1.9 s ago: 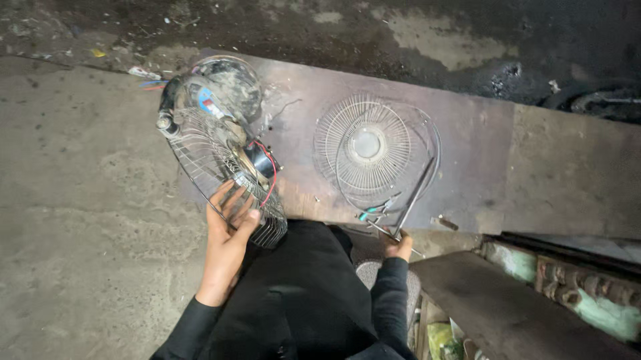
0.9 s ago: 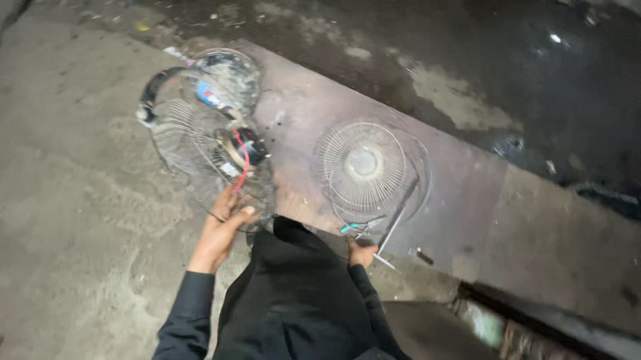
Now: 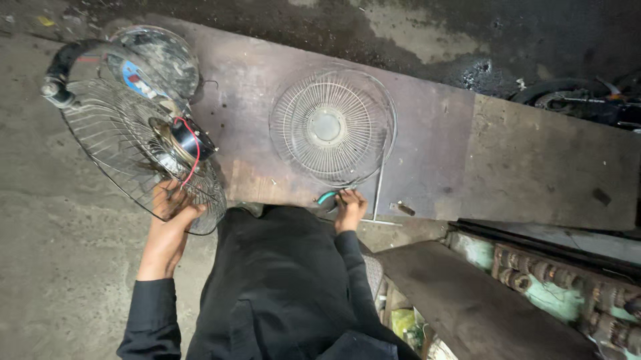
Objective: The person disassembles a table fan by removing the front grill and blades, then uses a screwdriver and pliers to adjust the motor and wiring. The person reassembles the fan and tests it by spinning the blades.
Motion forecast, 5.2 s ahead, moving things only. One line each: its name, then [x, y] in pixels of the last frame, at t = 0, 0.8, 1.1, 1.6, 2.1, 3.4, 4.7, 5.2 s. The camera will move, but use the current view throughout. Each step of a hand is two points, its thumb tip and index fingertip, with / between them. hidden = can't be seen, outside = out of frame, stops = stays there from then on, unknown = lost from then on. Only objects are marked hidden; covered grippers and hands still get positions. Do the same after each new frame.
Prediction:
long-nose pliers with green grip: [339, 195] [329, 210] [272, 158] [230, 143] [235, 146] [237, 146] [229, 141] [240, 141]
left hand: [198, 212]/[179, 183] [208, 193]/[188, 164] [210, 191]/[190, 163] [208, 196]/[190, 170] [208, 198]/[189, 172] [205, 196]/[187, 169] stops
right hand: [348, 183]/[357, 178] [326, 211]/[318, 210] [296, 175]/[281, 159] [259, 143]/[241, 136] [265, 148]/[250, 142] [257, 145]/[240, 141] [254, 141]/[238, 131] [270, 144]/[249, 138]

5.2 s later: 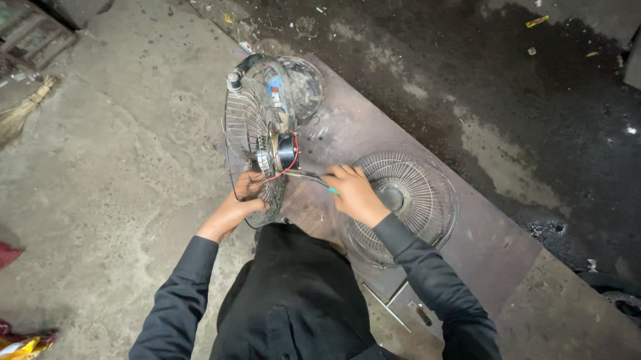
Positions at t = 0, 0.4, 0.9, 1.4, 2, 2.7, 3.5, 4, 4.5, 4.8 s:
table fan with rear wire grill and motor: [268, 140] [269, 140] [269, 138] [269, 136] [266, 137] [264, 138] [284, 140] [277, 141] stops
long-nose pliers with green grip: [314, 178] [309, 178] [312, 174] [318, 185] [314, 178] [313, 184] [320, 213] [307, 187] stops
right hand: [338, 194]/[325, 180] [335, 192]/[321, 176] [320, 191]/[310, 182] [336, 196]/[323, 186] [327, 185]/[313, 186] [331, 196]/[321, 196] [334, 234]/[334, 218] [324, 205]/[321, 188] [324, 200]/[320, 182] [324, 202]/[320, 190]

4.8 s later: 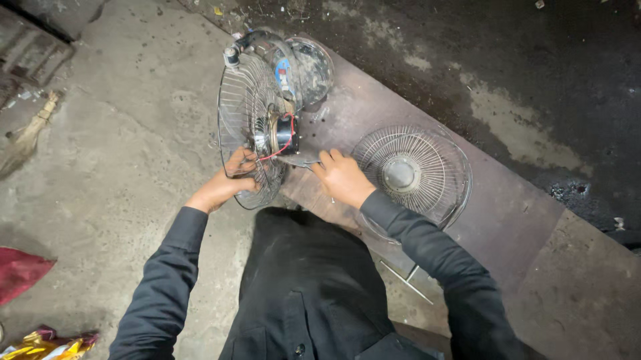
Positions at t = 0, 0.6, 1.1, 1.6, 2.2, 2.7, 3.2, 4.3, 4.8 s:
left hand: [257, 184]/[257, 150] [259, 186]/[260, 155] [258, 189]/[257, 158] [256, 194]/[256, 166] [258, 193]/[258, 165] [257, 191]/[258, 164] [259, 191]/[259, 164] [259, 193]/[260, 165] [258, 190]/[256, 155]
right hand: [322, 180]/[317, 168] [306, 171]/[310, 177] [304, 169]/[318, 177] [310, 160]/[322, 176] [315, 175]/[319, 164] [314, 174]/[316, 164] [312, 175]/[317, 169] [327, 173]/[321, 160] [320, 176]/[316, 165]

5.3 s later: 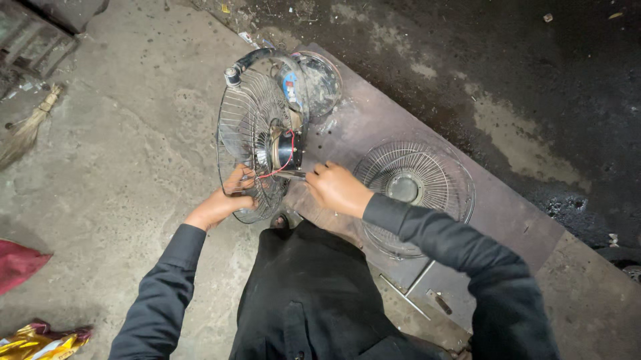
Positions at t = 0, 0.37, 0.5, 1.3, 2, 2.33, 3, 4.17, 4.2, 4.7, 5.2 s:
table fan with rear wire grill and motor: [267, 137] [268, 137] [269, 136] [270, 135] [271, 135] [270, 134] [270, 132] [263, 133] [264, 133] [264, 133] [280, 114]
left hand: [254, 203]/[259, 171] [257, 203]/[258, 168] [259, 204]/[259, 167] [259, 203]/[260, 171] [261, 202]/[262, 174] [260, 200]/[261, 169] [262, 197]/[261, 161] [254, 198]/[258, 166] [255, 198]/[258, 166] [249, 200]/[248, 164] [295, 153]/[288, 125]
right hand: [312, 189]/[315, 184] [306, 180]/[315, 188] [309, 182]/[317, 188] [328, 185]/[322, 172] [328, 183]/[320, 170] [330, 183]/[321, 168] [328, 183]/[319, 167] [321, 185]/[315, 172] [321, 184]/[315, 173] [296, 180]/[302, 190] [300, 192]/[291, 182]

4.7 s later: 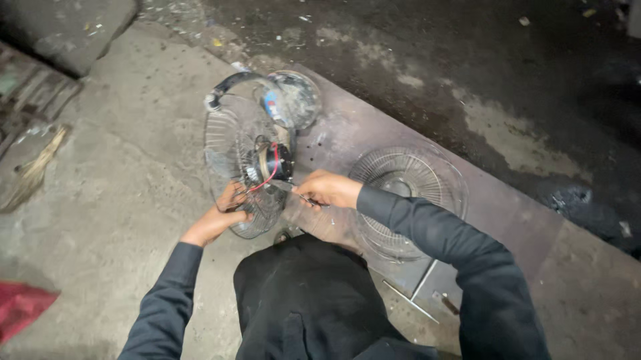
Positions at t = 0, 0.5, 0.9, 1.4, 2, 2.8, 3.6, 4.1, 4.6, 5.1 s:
table fan with rear wire grill and motor: [256, 153] [270, 134] [259, 147] [255, 151] [257, 148] stops
long-nose pliers with green grip: [294, 189] [292, 192] [289, 195] [292, 201] [284, 207] [286, 205] [284, 202] [294, 197] [293, 193] [287, 203]
left hand: [246, 218]/[244, 184] [287, 168]/[280, 144] [247, 208]/[246, 173] [254, 210]/[251, 176] [258, 208]/[256, 178] [261, 207]/[257, 173] [263, 211]/[261, 176] [263, 207]/[257, 169] [263, 204]/[258, 168] [265, 204]/[262, 174]
right hand: [290, 195]/[297, 204] [294, 205]/[285, 197] [299, 218]/[293, 193] [295, 210]/[291, 191] [285, 224]/[286, 214] [290, 220]/[288, 210] [284, 220]/[285, 217] [297, 210]/[295, 198] [296, 206]/[293, 192] [291, 217]/[291, 206]

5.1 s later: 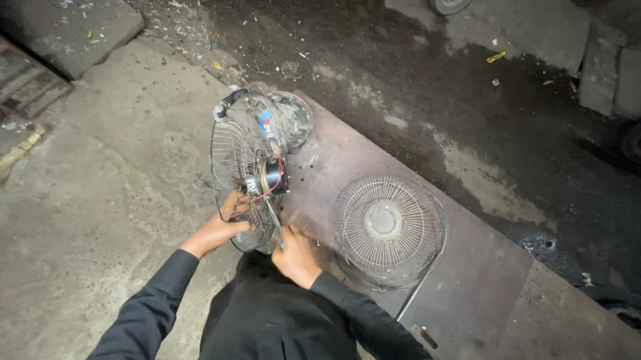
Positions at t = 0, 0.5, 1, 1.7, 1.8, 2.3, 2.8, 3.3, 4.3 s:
long-nose pliers with green grip: [277, 226] [284, 220] [285, 217] [303, 217] [303, 216] [295, 211] stops
left hand: [255, 225]/[255, 194] [257, 226]/[254, 193] [264, 228]/[261, 195] [248, 234]/[253, 206] [248, 237]/[254, 208] [244, 240]/[248, 213] [245, 237]/[249, 214] [246, 235]/[250, 211] [245, 232]/[249, 207]
right hand: [281, 241]/[281, 229] [291, 238]/[287, 222] [279, 236]/[283, 237] [315, 226]/[304, 219] [312, 224]/[305, 225] [308, 217]/[303, 222] [312, 217]/[306, 216] [308, 216]/[301, 219] [309, 214]/[301, 215]

